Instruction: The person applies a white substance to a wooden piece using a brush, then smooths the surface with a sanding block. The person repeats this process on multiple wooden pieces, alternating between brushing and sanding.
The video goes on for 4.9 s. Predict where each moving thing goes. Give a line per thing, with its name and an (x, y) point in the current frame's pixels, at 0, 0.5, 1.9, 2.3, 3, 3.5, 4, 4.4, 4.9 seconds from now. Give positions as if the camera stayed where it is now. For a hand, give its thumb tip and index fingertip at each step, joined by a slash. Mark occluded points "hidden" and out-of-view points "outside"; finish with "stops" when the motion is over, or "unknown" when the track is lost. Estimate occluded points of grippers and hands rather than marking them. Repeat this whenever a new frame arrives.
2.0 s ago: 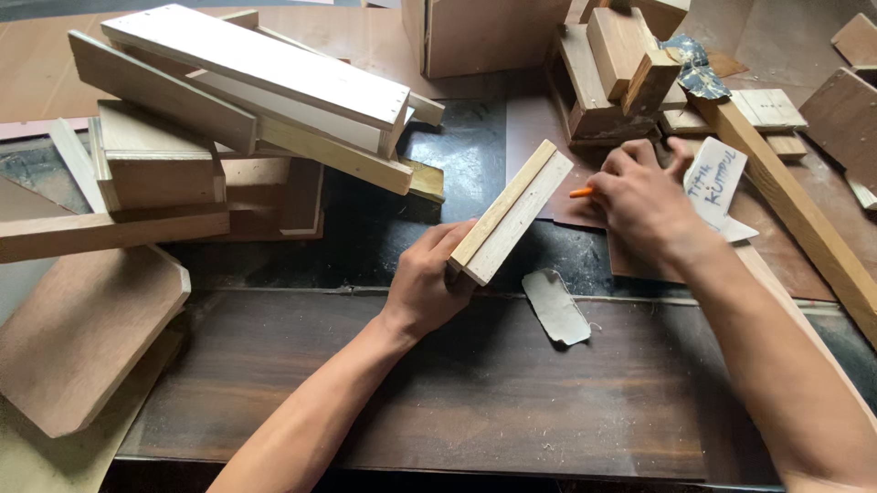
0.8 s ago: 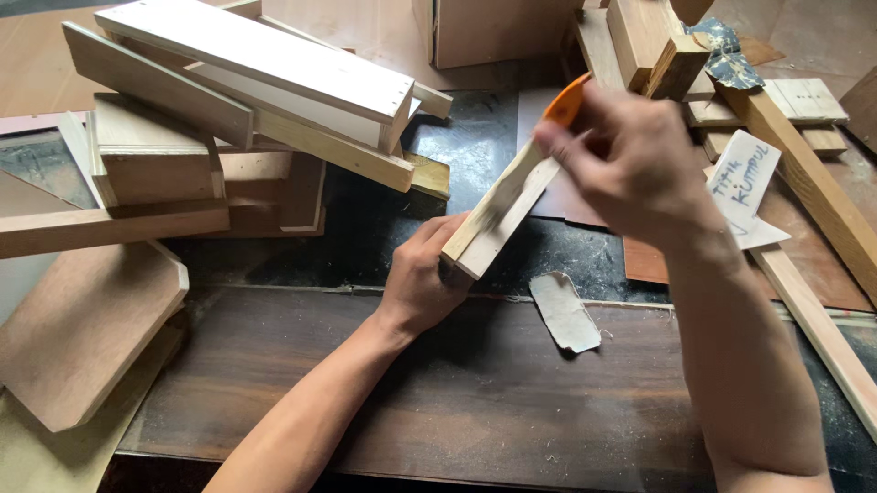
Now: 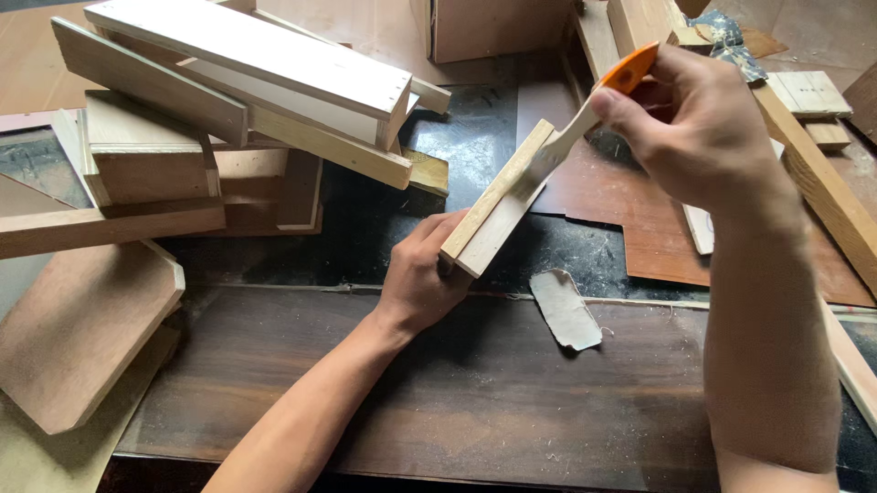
paintbrush with orange-tipped handle: (584, 120) (582, 134) (526, 219) (509, 220) (523, 191) (532, 206) (524, 188) (532, 197) (542, 221)
right hand: (615, 102)/(619, 103) (603, 97)/(608, 95) (531, 218)/(524, 200) (533, 221)/(517, 199) (539, 196)/(532, 181) (541, 190)/(533, 171) (548, 181)/(538, 171) (564, 193)/(531, 192) (561, 231)/(532, 222)

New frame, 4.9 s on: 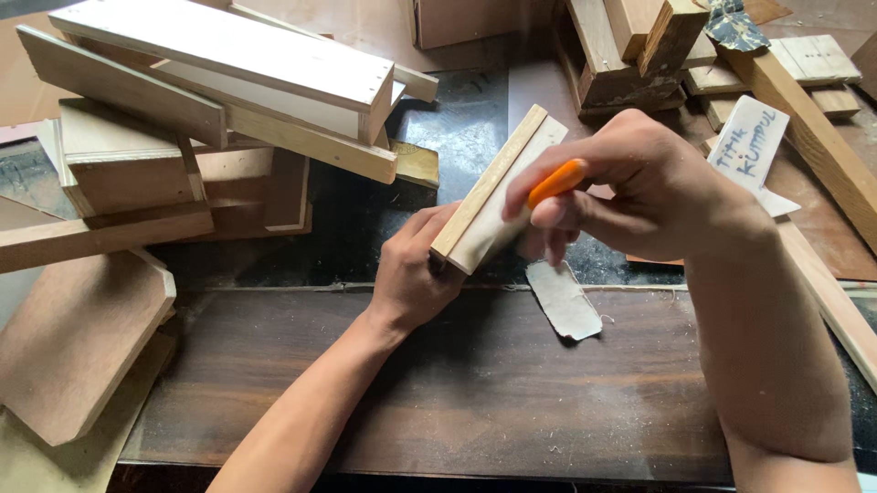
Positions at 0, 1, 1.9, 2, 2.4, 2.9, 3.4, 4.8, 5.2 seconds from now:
paintbrush with orange-tipped handle: (523, 210) (515, 201) (523, 159) (541, 168) (540, 129) (547, 127) (571, 102) (586, 93) (594, 86)
right hand: (543, 219)/(514, 212) (543, 191)/(508, 202) (554, 148)/(527, 158) (562, 144)/(530, 153) (558, 124)/(535, 136) (566, 110)/(543, 118) (588, 66)/(573, 91) (607, 44)/(591, 57) (622, 28)/(600, 62)

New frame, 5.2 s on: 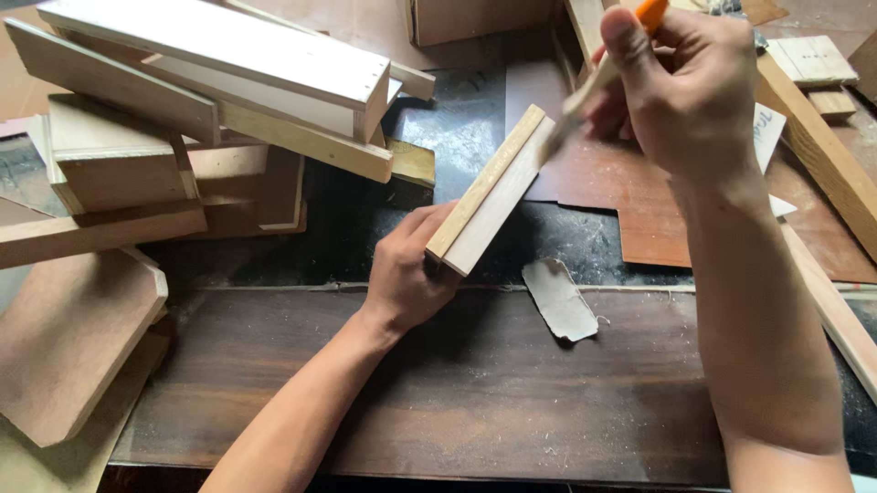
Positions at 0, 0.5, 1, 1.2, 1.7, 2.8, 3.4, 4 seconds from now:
paintbrush with orange-tipped handle: (592, 85) (580, 88) (545, 114) (549, 106) (565, 90) (570, 125) (546, 141) (557, 107)
right hand: (620, 26)/(597, 61) (607, 39)/(589, 72) (576, 53)/(573, 93) (575, 42)/(582, 81) (565, 65)/(579, 82) (556, 98)/(560, 115) (541, 129)/(548, 146) (545, 113)/(553, 117)

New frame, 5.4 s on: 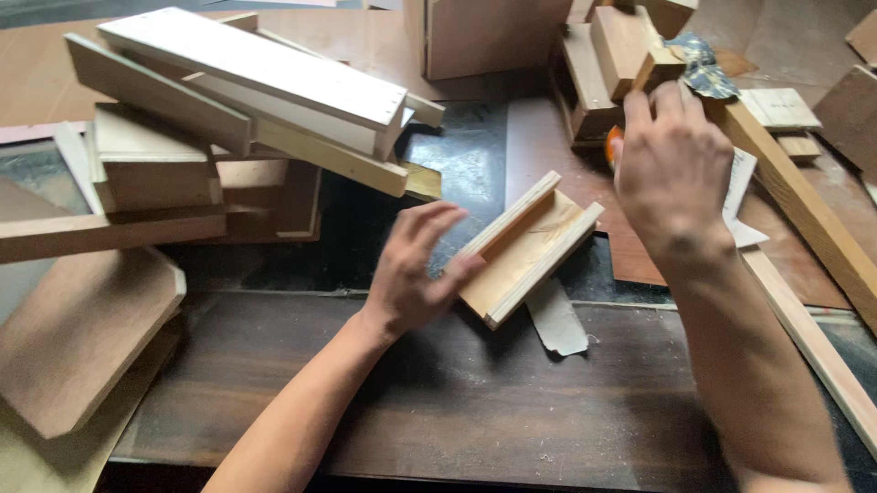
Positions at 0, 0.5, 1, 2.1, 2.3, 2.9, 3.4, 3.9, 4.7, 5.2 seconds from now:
small U-shaped wooden channel piece: (529, 251) (518, 237) (515, 230) (521, 233) (528, 229) (534, 237) (526, 230) (527, 231) (521, 236) (519, 238)
paintbrush with orange-tipped handle: (614, 148) (599, 163) stops
small gray sandpaper piece: (556, 319) (534, 287) (594, 215) (569, 164) (469, 251) (468, 275) (466, 272) (471, 275) (558, 187) (556, 183)
left hand: (487, 262)/(465, 206) (497, 332)/(467, 199) (494, 310)/(494, 254) (495, 312)/(503, 259) (488, 322)/(503, 267) (488, 324)/(509, 274) (482, 319)/(501, 273) (480, 315)/(501, 268) (488, 316)/(501, 262) (488, 316)/(498, 264)
right hand: (604, 134)/(631, 105) (551, 325)/(551, 292) (591, 257)/(605, 253) (563, 253)/(573, 179) (503, 358)/(495, 271) (499, 377)/(483, 288) (493, 385)/(480, 295) (496, 387)/(480, 297) (544, 291)/(550, 206) (542, 295)/(551, 211)

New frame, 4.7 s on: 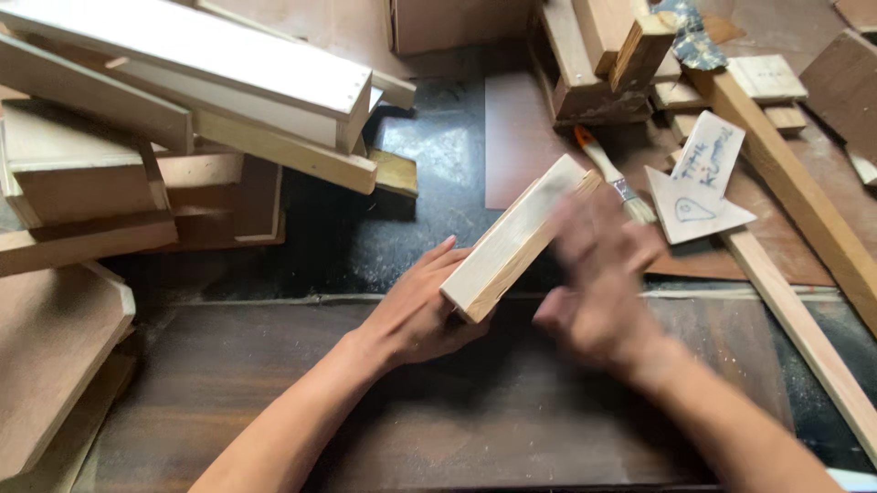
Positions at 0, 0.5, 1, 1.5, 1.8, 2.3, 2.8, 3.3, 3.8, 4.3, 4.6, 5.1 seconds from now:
small gray sandpaper piece: (569, 205) (560, 199) (559, 205) (544, 219) (538, 232) (565, 223) (592, 181) (580, 194) (580, 185) (575, 187) (508, 259) (518, 251)
right hand: (543, 302)/(549, 209) (541, 306)/(550, 213) (543, 299)/(552, 213) (541, 317)/(550, 220) (543, 305)/(535, 231) (552, 292)/(567, 217) (579, 263)/(578, 192) (571, 255)/(576, 190) (579, 258)/(573, 194) (568, 259)/(558, 196) (522, 338)/(508, 264) (535, 334)/(524, 247)

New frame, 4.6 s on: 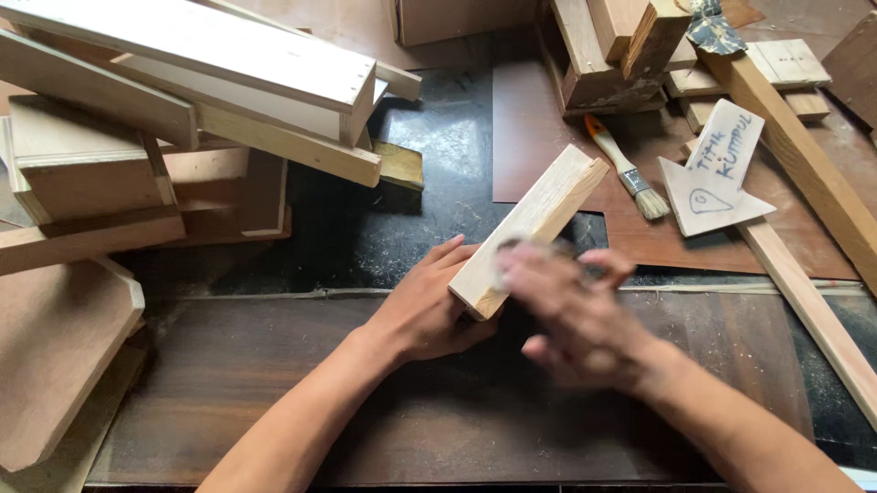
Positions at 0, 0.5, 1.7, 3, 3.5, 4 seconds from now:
small gray sandpaper piece: (515, 257) (526, 249) (592, 163) (520, 260) (529, 256) (513, 288)
left hand: (490, 325)/(506, 269) (492, 324)/(504, 264) (493, 318)/(499, 283) (495, 329)/(509, 280) (497, 331)/(511, 283) (495, 333)/(516, 288)
right hand: (530, 339)/(515, 263) (544, 335)/(532, 244) (599, 263)/(625, 157) (536, 369)/(516, 271) (533, 376)/(516, 275) (521, 401)/(514, 293)

